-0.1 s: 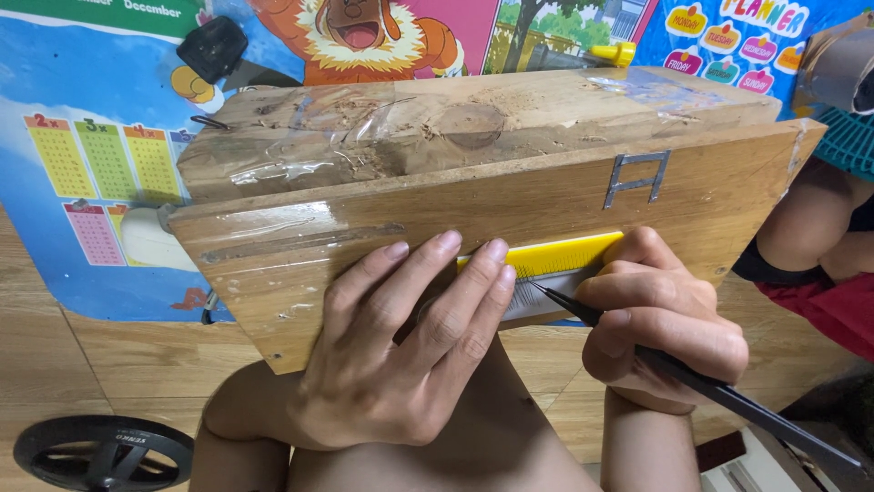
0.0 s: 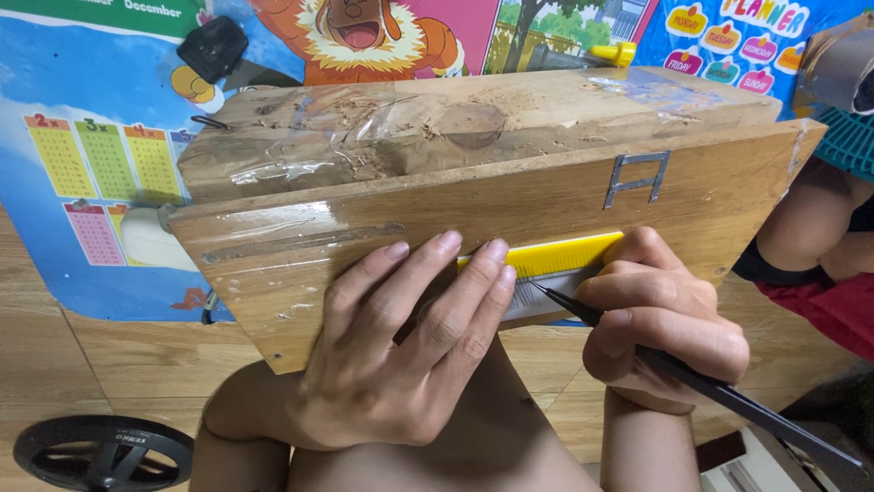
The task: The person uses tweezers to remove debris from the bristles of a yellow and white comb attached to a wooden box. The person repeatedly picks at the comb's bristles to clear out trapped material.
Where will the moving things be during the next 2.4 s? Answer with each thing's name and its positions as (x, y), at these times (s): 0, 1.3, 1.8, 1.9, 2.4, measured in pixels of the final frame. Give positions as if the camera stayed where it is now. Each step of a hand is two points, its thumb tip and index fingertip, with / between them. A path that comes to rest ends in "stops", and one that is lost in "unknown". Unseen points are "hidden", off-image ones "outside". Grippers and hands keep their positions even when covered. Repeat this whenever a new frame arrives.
black tweezers: (699, 381) (717, 363) (717, 354) (719, 355) (724, 350)
left hand: (495, 312)/(513, 270) (509, 315)/(528, 280) (529, 290)/(519, 265) (531, 288)/(519, 265) (507, 310)/(529, 268)
right hand: (605, 326)/(610, 329) (644, 325)/(673, 323) (645, 317)/(674, 314) (645, 317)/(674, 314) (650, 313)/(671, 307)

